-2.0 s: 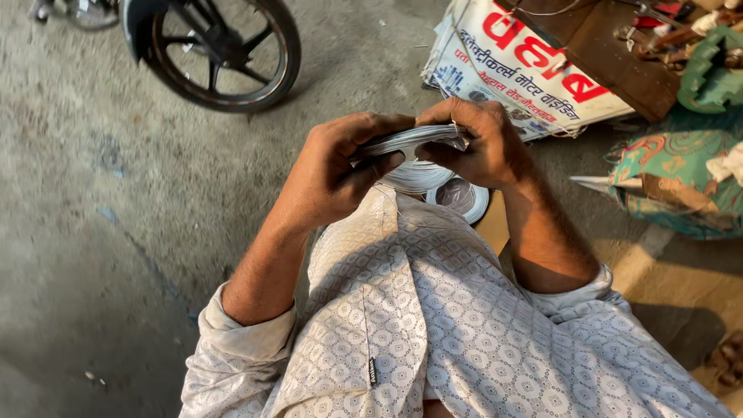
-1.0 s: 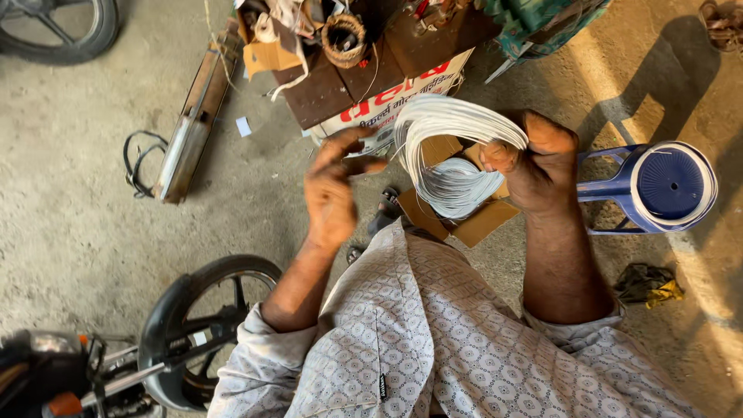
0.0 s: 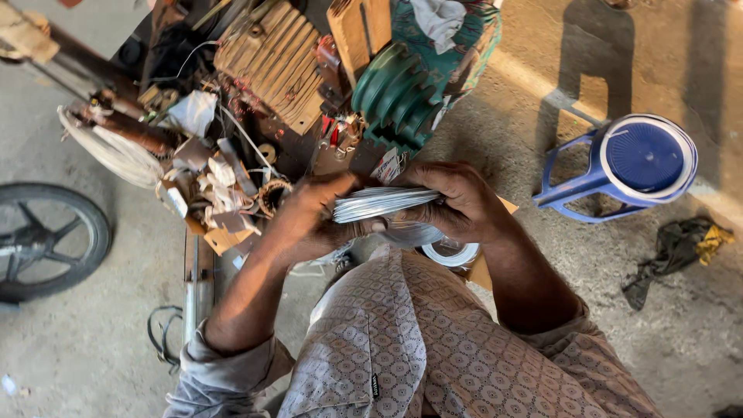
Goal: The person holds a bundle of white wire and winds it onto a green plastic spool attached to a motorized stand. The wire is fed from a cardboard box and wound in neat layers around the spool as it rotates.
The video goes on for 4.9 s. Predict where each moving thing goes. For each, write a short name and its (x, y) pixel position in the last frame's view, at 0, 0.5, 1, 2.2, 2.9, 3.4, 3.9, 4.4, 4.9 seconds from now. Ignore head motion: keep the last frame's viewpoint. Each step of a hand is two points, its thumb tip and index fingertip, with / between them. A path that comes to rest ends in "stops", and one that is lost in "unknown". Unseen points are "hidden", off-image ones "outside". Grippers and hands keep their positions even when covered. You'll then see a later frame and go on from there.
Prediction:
coiled bundle of white wire: (389, 212) (278, 139) (173, 85) outside outside hidden hidden hidden hidden
strand of white wire: (439, 200) (377, 157) (323, 128) (427, 38) (415, 34) (410, 41) (406, 44) (423, 83) (428, 101)
left hand: (383, 227)/(375, 195) (285, 161)/(281, 150) (160, 81)/(200, 99) outside outside outside (355, 71)/outside (362, 35)/(352, 31) (366, 35)/(361, 23)
right hand: (399, 217)/(394, 189) (358, 189)/(363, 142) (294, 136)/(296, 102) (416, 62)/(420, 38) (398, 46)/(407, 16) (403, 38)/(406, 25) (410, 46)/(406, 41) (429, 90)/(426, 80) (428, 113)/(429, 102)

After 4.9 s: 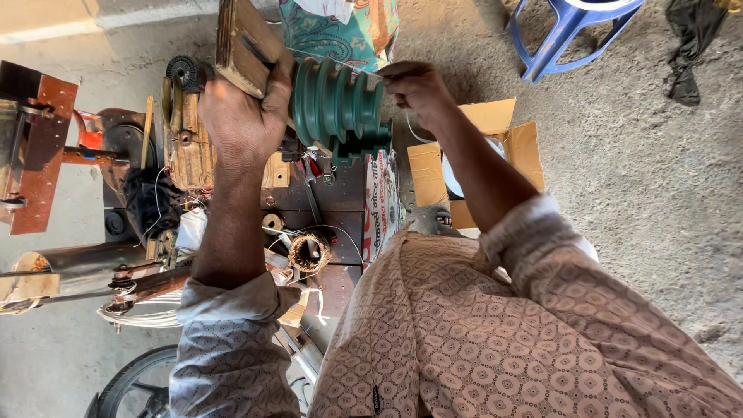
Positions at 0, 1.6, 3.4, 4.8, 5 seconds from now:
strand of white wire: (377, 75) (396, 128) (393, 76) (308, 116) (336, 96)
left hand: (283, 70)/(270, 62) (285, 63)/(271, 79) (283, 60)/(268, 62) stops
right hand: (385, 86)/(378, 76) (364, 34)/(362, 42) (339, 26)/(347, 7) (313, 105)/(320, 88) (363, 41)/(355, 42)

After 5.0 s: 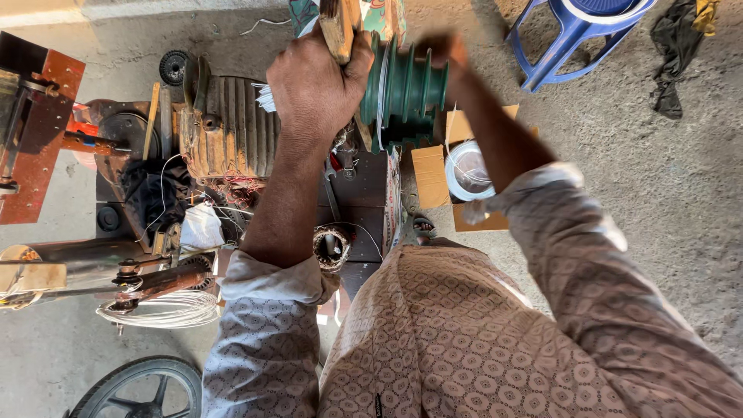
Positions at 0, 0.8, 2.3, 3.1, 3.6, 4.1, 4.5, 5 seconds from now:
strand of white wire: (383, 87) (379, 91) (376, 101) (376, 93) (371, 94) (370, 97) (379, 93) (371, 95)
left hand: (362, 34)/(344, 37) (362, 38)/(340, 45) (378, 54)/(349, 38) (382, 52)/(346, 36) (379, 55)/(344, 54) (375, 48)/(346, 39) stops
right hand: (419, 32)/(407, 33) (404, 24)/(400, 20) (393, 106)/(393, 105) (409, 64)/(411, 54) (401, 49)/(395, 52) (392, 117)/(386, 120) (384, 162)/(394, 163) (401, 71)/(398, 73)

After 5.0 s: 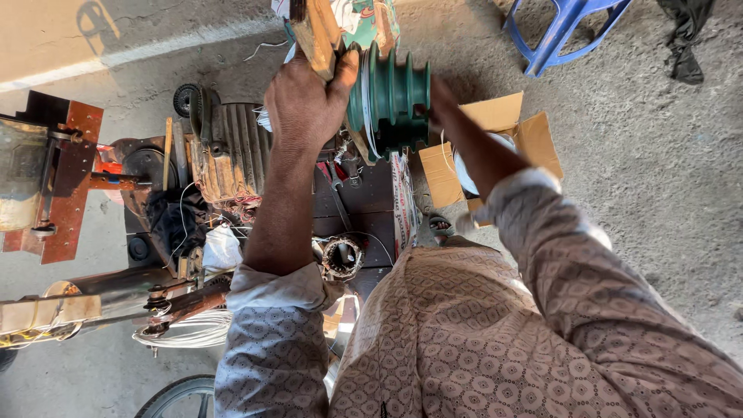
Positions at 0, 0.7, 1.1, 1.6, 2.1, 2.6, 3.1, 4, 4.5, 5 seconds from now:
strand of white wire: (367, 104) (370, 101) (375, 108) (370, 104) (370, 103) (368, 106) (366, 120) (363, 111) (371, 104) (367, 101)
right hand: (393, 77)/(391, 80) (380, 19)/(393, 14) (376, 183)/(384, 185) (386, 38)/(391, 21) (378, 170)/(386, 167) (386, 103)/(382, 107) (361, 99)/(381, 78) (368, 83)/(389, 66) (379, 175)/(388, 179) (374, 25)/(376, 19)

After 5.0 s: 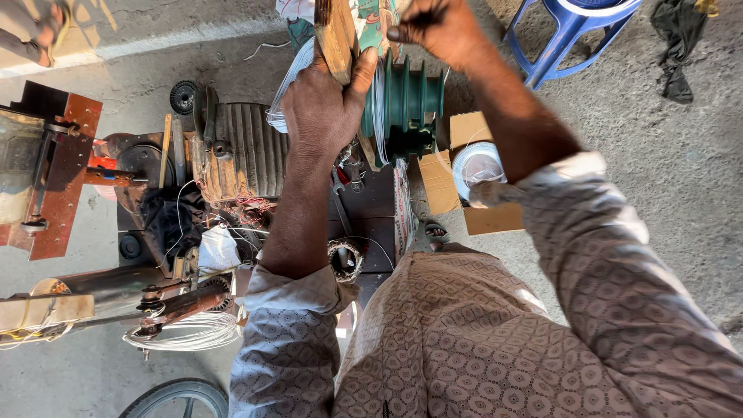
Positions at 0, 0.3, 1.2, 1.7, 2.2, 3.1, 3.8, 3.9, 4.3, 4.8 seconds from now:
left hand: (374, 58)/(346, 67) (375, 58)/(345, 54) (369, 59)/(340, 48) (372, 58)/(338, 63) (374, 55)/(340, 49) (370, 57)/(337, 46) (368, 57)/(338, 44) (371, 55)/(338, 44) (370, 56)/(336, 49) (375, 50)/(343, 48)
right hand: (392, 35)/(393, 30) (388, 170)/(387, 170) (383, 185)/(390, 185) (394, 24)/(400, 30) (386, 191)/(397, 188) (384, 189)/(395, 183) (385, 185)/(392, 188) (382, 200)/(392, 196) (400, 31)/(397, 28) (386, 176)/(402, 176)

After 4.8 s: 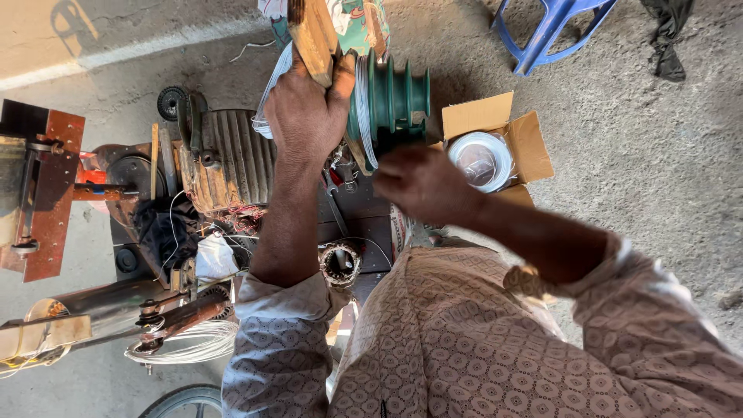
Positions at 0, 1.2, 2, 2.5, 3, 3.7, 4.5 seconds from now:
right hand: (374, 184)/(390, 183) (382, 47)/(375, 38) (370, 30)/(386, 16) (373, 193)/(380, 194) (388, 87)/(383, 76) (383, 38)/(382, 28) (379, 14)/(382, 8)

